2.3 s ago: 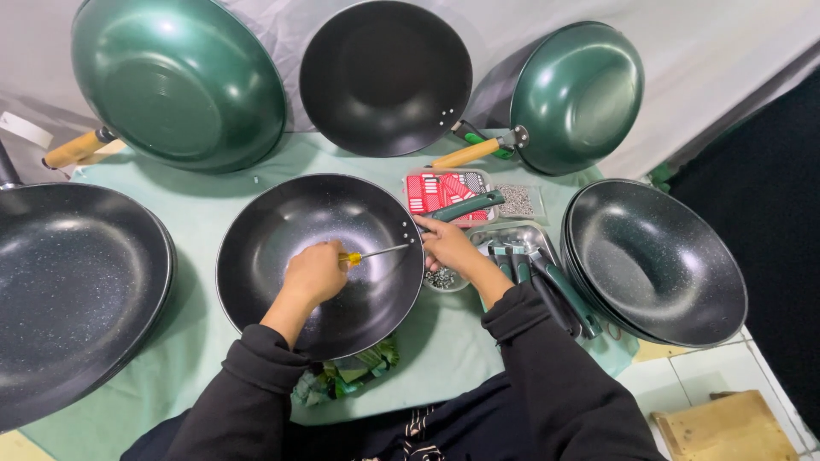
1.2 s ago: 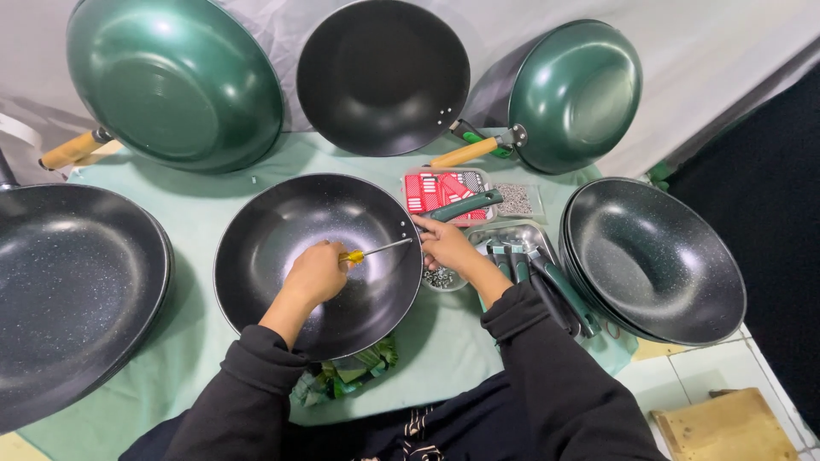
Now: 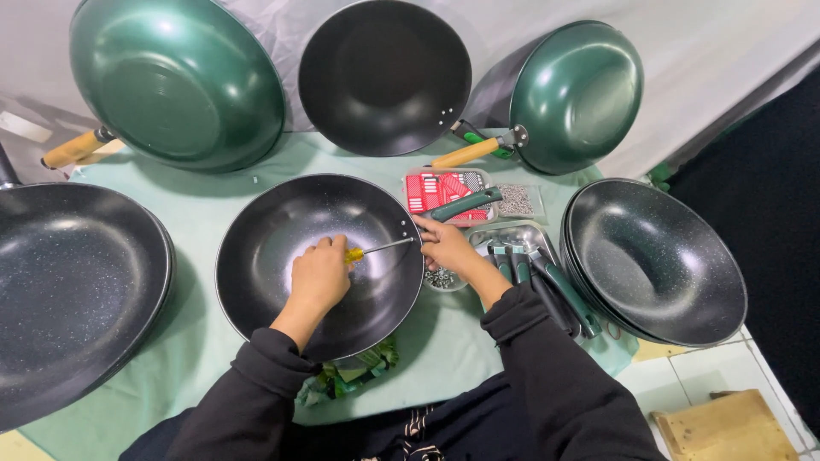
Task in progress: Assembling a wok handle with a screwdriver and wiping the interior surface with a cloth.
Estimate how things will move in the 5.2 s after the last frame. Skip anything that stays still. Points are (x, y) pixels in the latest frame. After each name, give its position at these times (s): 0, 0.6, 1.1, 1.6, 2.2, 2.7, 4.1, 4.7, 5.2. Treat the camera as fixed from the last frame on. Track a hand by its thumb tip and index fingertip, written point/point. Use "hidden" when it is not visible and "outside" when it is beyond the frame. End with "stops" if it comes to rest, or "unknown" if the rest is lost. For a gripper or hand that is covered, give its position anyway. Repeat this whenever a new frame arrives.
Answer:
yellow-handled screwdriver: (363, 252) (362, 253) (362, 255) (362, 257) (363, 257) (362, 256) (379, 251) (445, 318) hidden
left hand: (347, 270)/(339, 250) (347, 271)/(341, 253) (353, 266)/(340, 257) (350, 269)/(341, 260) (349, 270)/(341, 259) (351, 270)/(341, 262) (379, 269)/(365, 261) (440, 335)/(437, 328) (431, 360)/(437, 318)
right hand: (429, 251)/(418, 218) (429, 251)/(418, 218) (428, 251)/(417, 218) (428, 251)/(416, 217) (429, 252)/(417, 218) (429, 251)/(418, 218) (419, 265)/(413, 239) (465, 312)/(469, 323) (452, 327)/(451, 324)

